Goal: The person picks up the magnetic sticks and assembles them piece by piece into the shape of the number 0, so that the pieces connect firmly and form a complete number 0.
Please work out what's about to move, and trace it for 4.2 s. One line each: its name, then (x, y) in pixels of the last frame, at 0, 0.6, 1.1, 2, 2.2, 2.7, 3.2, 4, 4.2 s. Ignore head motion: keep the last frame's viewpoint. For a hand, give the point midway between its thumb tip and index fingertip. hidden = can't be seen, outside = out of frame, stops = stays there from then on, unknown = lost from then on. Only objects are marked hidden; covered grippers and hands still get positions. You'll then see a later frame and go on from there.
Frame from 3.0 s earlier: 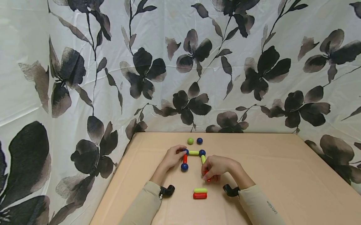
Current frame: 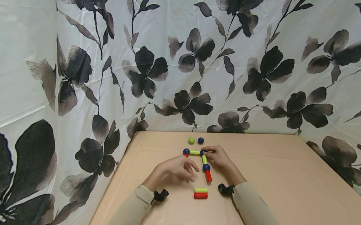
lime green magnetic stick: (201, 190) (201, 190) (201, 190) (194, 183) (192, 179) (185, 176) stops
left hand: (195, 178) (204, 193) (203, 194) (199, 183) (194, 183) (186, 181) (186, 178) (188, 151) (186, 149)

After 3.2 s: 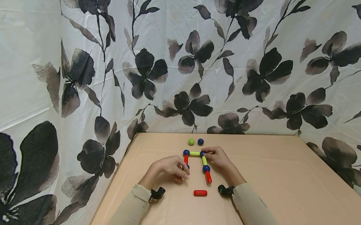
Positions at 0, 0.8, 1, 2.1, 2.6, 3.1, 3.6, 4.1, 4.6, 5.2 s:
blue magnetic ball: (201, 142) (201, 142) (201, 142) (201, 142) (201, 142) (201, 142) (202, 144) (205, 142) (208, 153) (208, 164)
left hand: (187, 179) (188, 152) stops
right hand: (202, 154) (203, 153) (203, 153) (204, 142) (202, 142) (199, 141) (200, 144) (203, 141) (205, 154) (206, 166)

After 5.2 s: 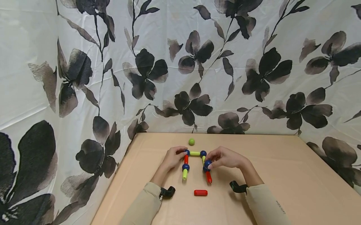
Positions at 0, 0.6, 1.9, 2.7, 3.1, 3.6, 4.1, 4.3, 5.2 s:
blue magnetic ball: (208, 164) (209, 180) (210, 185) stops
left hand: (186, 151) (186, 151) (186, 151) (186, 152) (186, 151) (186, 151) (186, 151) (185, 151) (201, 166)
right hand: (206, 166) (208, 182) (209, 188) (202, 167) (204, 149) (203, 152) stops

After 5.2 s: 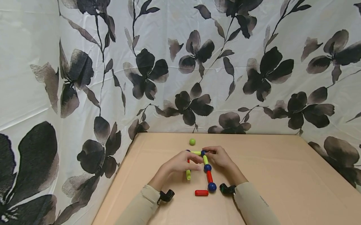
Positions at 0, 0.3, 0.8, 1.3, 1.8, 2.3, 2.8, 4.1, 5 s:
left hand: (201, 166) (203, 173) (204, 190) (202, 196) (202, 190) (203, 188) (200, 152) (194, 143) (194, 139)

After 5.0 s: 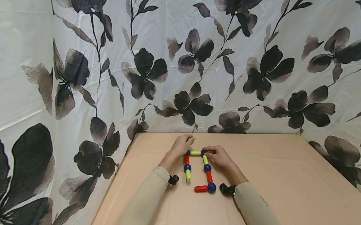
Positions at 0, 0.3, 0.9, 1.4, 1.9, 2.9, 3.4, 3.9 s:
lime green magnetic ball: (191, 140) (193, 149) (193, 168) (193, 181) (191, 185) (190, 187) (190, 188) (186, 185)
left hand: (193, 139) (196, 150) (194, 172) (194, 186) (191, 191) (198, 194) (197, 176) (191, 158)

